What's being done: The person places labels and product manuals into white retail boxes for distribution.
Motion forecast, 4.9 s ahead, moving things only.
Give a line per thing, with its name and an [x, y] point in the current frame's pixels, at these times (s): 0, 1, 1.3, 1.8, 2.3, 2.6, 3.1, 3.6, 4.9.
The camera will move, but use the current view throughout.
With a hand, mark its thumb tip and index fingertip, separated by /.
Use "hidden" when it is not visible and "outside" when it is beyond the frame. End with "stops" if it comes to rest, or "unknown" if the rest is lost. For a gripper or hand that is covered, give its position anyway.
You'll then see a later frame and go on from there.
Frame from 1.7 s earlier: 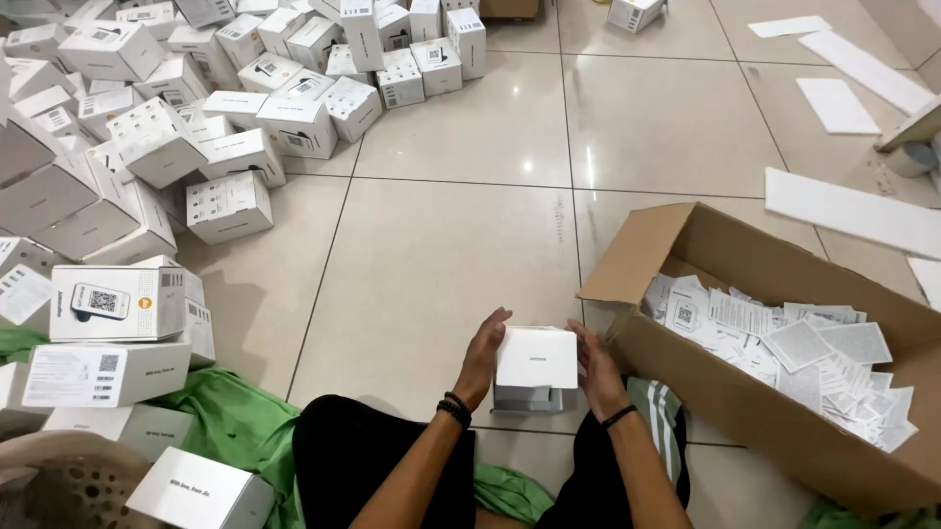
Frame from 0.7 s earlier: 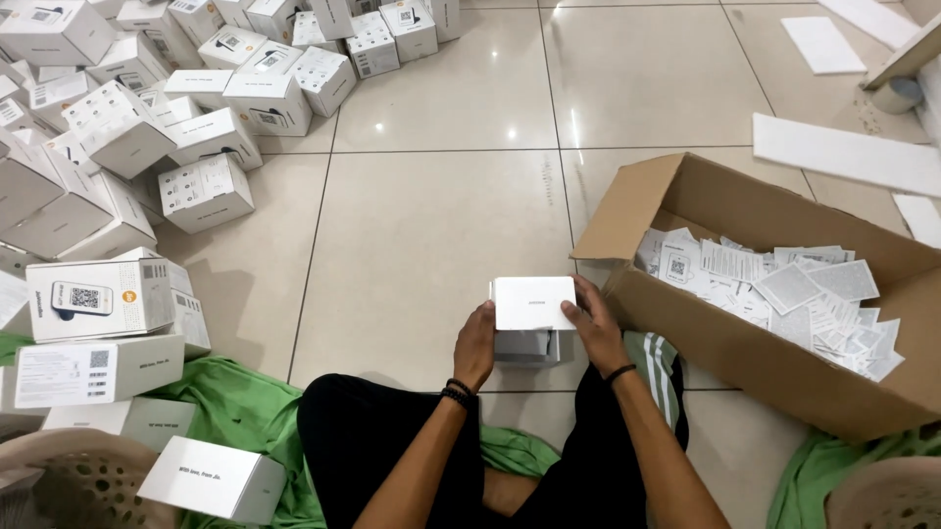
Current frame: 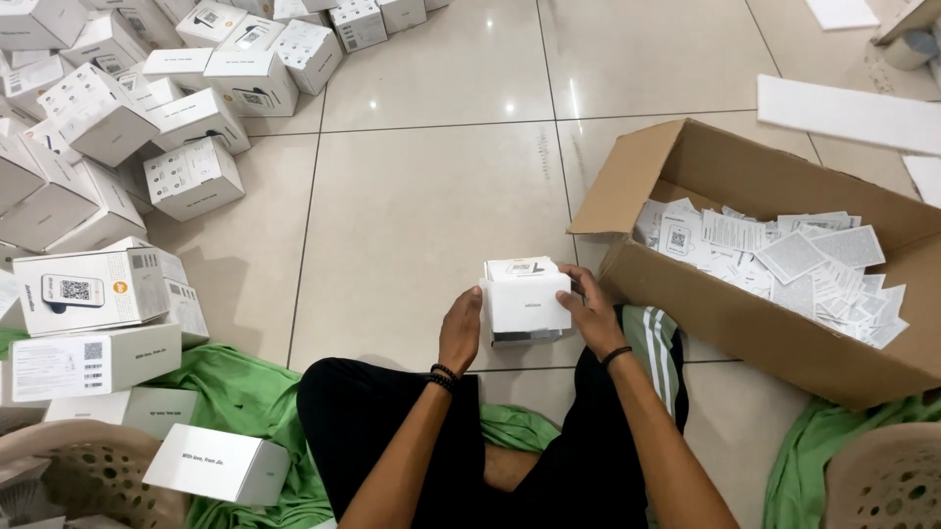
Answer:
white retail box: [526, 300] [493, 89] [503, 49] outside outside outside hidden hidden hidden
white retail box: [96, 363] [96, 363] [88, 353] [345, 335] [468, 336] [483, 321] [494, 327] [512, 309] [527, 286]
left hand: [476, 290]/[478, 290] [272, 283]/[228, 262] [120, 328]/[16, 345] [305, 373]/[263, 354] [432, 343]/[419, 326] [460, 334]/[442, 310] [492, 353]/[437, 308] [487, 315]/[479, 300] [493, 293]/[486, 282]
right hand: [559, 294]/[560, 269] [503, 239]/[514, 216] [413, 333]/[420, 293] [424, 332]/[409, 320] [502, 344]/[508, 314] [506, 339]/[550, 311] [516, 293]/[480, 285] [567, 267]/[567, 249] [550, 304]/[544, 298]

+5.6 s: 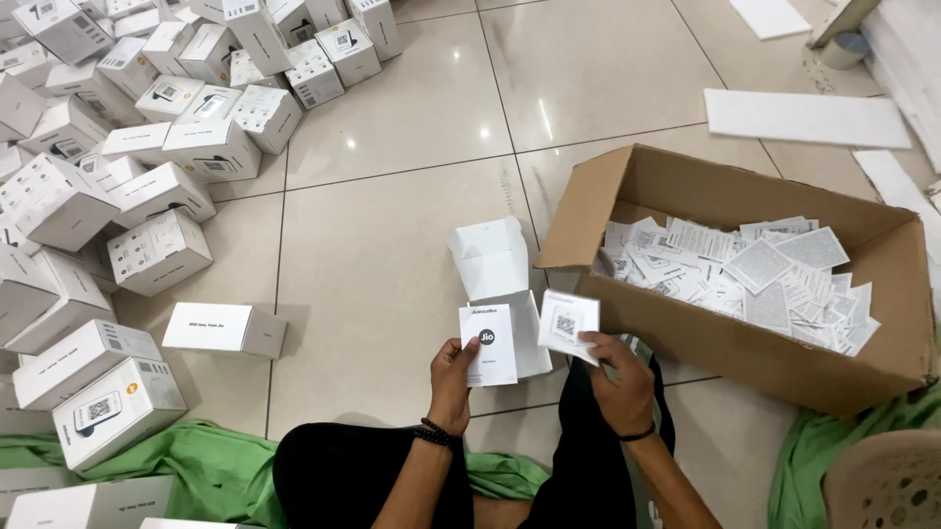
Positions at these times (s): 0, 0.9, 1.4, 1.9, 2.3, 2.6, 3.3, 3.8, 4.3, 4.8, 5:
small white cardboard insert: hidden hidden hidden hidden hidden hidden hidden outside [432, 324] [393, 344] [393, 344]
QR code card: [568, 322] [509, 348] [509, 348] hidden hidden hidden hidden hidden hidden hidden hidden
printed text leaflet: hidden hidden [641, 227] [500, 329] [491, 328] [506, 337] stops
left hand: [474, 339]/[475, 348] [480, 362]/[466, 336] [485, 348]/[465, 335] [473, 369]/[467, 349] [453, 384]/[440, 363] [331, 482]/[316, 460] outside outside [444, 349]/[433, 317] [755, 520]/[765, 492] [721, 503]/[730, 476]
right hand: [585, 365]/[585, 357] [617, 244]/[616, 237] [637, 248]/[638, 226] [469, 346]/[482, 328] [495, 331]/[512, 297] [350, 406]/[344, 380] outside outside/[309, 516] [699, 456]/[702, 434] outside outside

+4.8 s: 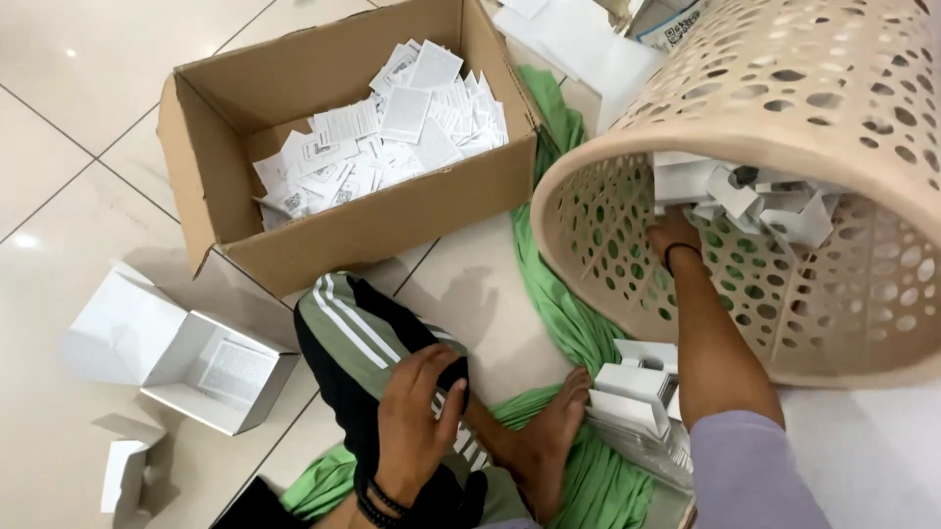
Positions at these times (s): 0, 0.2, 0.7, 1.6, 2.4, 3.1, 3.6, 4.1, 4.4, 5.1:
white retail box: [206, 367] [206, 367] [206, 367] [189, 384] [175, 395] [165, 400] [155, 405] [162, 403] [164, 405] [160, 425]
small white cardboard insert: [126, 464] [126, 464] [126, 464] [126, 464] [222, 401] [228, 388] [230, 391] [198, 374] [193, 396] hidden
folded white cardboard tray insert: [684, 182] [673, 188] [353, 394] [219, 391] [180, 375] [180, 375] [180, 375] hidden hidden hidden
left hand: [461, 383]/[453, 354] [433, 392]/[427, 364] [300, 420]/[263, 376] [153, 433]/[112, 416] [165, 502]/[61, 478] [215, 446]/[136, 413] [209, 443]/[157, 403] [204, 400]/[187, 383] [146, 396]/[96, 395] [93, 423]/[129, 397]
right hand: [652, 224]/[672, 194] [656, 228]/[666, 217] [414, 402]/[394, 391] [232, 459]/[216, 437] [168, 386]/[195, 377] [226, 374]/[208, 344] [268, 397]/[233, 331] [274, 394]/[233, 333] [209, 339]/[223, 301] [188, 327]/[199, 335]

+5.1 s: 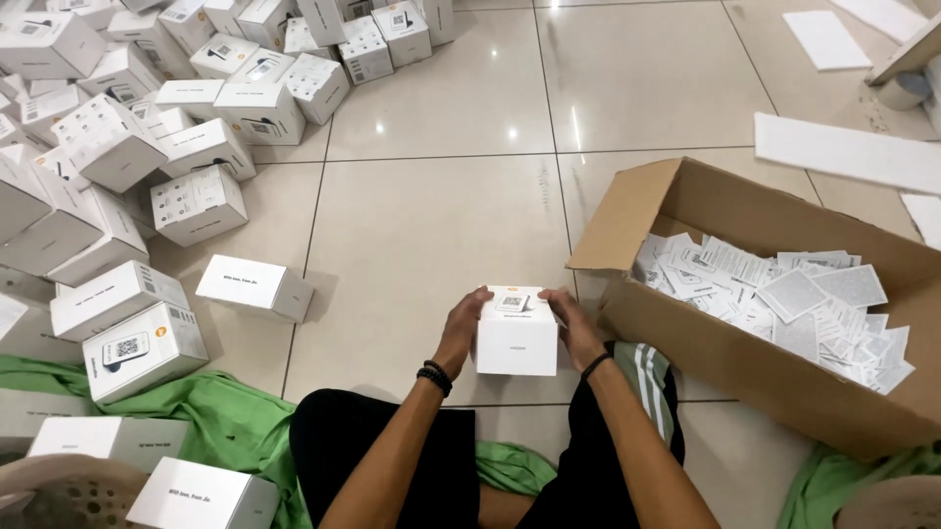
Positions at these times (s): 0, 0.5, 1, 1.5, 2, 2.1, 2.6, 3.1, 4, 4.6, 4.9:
white retail box: [516, 331] [512, 351] [517, 153] [570, 57] outside outside outside hidden hidden hidden hidden
white retail box: [253, 288] [253, 288] [253, 288] [326, 285] [475, 372] [486, 370] [481, 368] [482, 334] [517, 343] stops
printed text leaflet: hidden hidden hidden hidden hidden hidden hidden [705, 302] [591, 325] [493, 367] [520, 349]
left hand: [486, 294]/[486, 292] [494, 342]/[479, 319] [351, 297]/[325, 281] [364, 307]/[351, 283] [427, 347]/[440, 350] [434, 352]/[448, 356] [491, 368]/[467, 308] [507, 321]/[496, 288] [588, 328]/[586, 309] [491, 366]/[491, 365] [509, 375]/[480, 329]
right hand: [560, 291]/[541, 295] [533, 346]/[555, 317] [490, 275]/[502, 244] [431, 393]/[440, 357] [515, 349]/[518, 333] [520, 343]/[525, 324] [564, 312]/[575, 297] [703, 297]/[700, 289] [624, 308]/[609, 309] [582, 296]/[579, 292] [576, 318]/[575, 306]

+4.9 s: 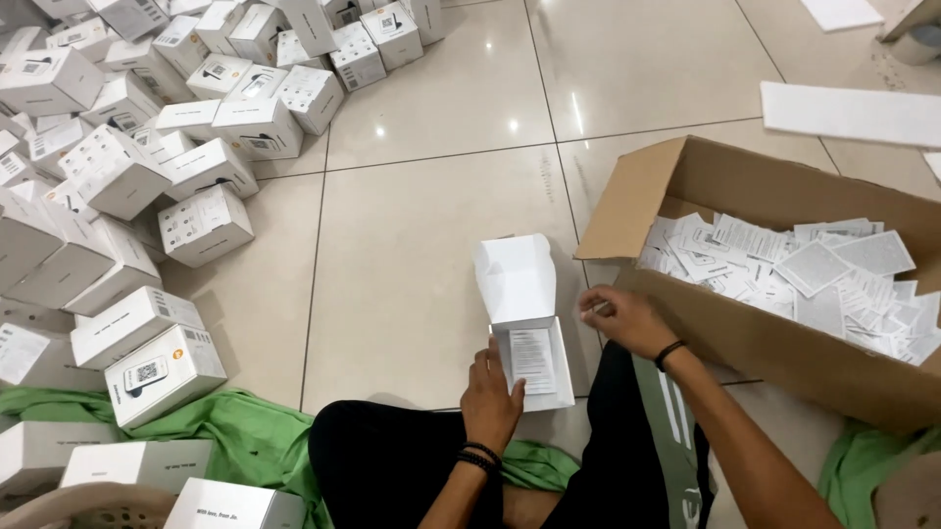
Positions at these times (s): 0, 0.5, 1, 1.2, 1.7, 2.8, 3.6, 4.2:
white retail box: [528, 350] [522, 342] [525, 334] [524, 333] [524, 340] [513, 344] [527, 338] [541, 334]
QR code card: hidden hidden [647, 249] [676, 239] [562, 315] [515, 334] [530, 314] [557, 295]
QR code card: hidden hidden hidden hidden hidden hidden [650, 253] [697, 236]
left hand: [521, 382]/[489, 338] [513, 365]/[493, 333] [516, 355]/[494, 322] [514, 356]/[494, 324] [503, 345]/[495, 330] [522, 374]/[529, 321] [523, 324]/[525, 310] [541, 277]/[546, 278]
right hand: [585, 320]/[584, 307] [700, 245]/[706, 238] [644, 289]/[636, 262] [668, 259]/[667, 239] [573, 351]/[581, 341] [666, 290]/[663, 254] [654, 270]/[640, 244] [736, 240]/[738, 230]

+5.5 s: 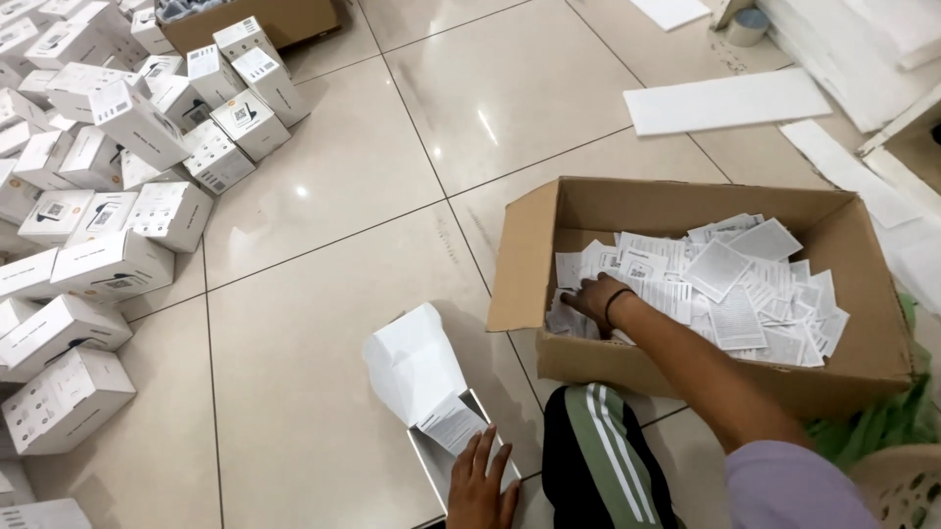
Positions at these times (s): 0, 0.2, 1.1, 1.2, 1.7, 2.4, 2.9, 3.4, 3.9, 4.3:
white retail box: [453, 433] [453, 436] [454, 443] [452, 441] [455, 440] [457, 449] [453, 455] [451, 442] [450, 455] [446, 462]
Jio logo manual: hidden hidden hidden [601, 268] [583, 246] [460, 434] [468, 444] [469, 454] stops
left hand: [517, 483]/[508, 445] [516, 484]/[507, 447] [517, 487]/[508, 450] [516, 490]/[506, 452] [512, 484]/[500, 451] [444, 484]/[430, 456] [428, 489]/[409, 463] [474, 483]/[474, 461] [460, 488]/[459, 463] outside/[450, 520]
right hand: [609, 337]/[568, 300] [639, 338]/[615, 315] [615, 297]/[606, 273] [610, 300]/[603, 261] [610, 271]/[613, 258] [455, 429]/[431, 411] [469, 434]/[451, 418] [596, 283]/[596, 277] [568, 294]/[573, 288] [571, 330]/[566, 315]

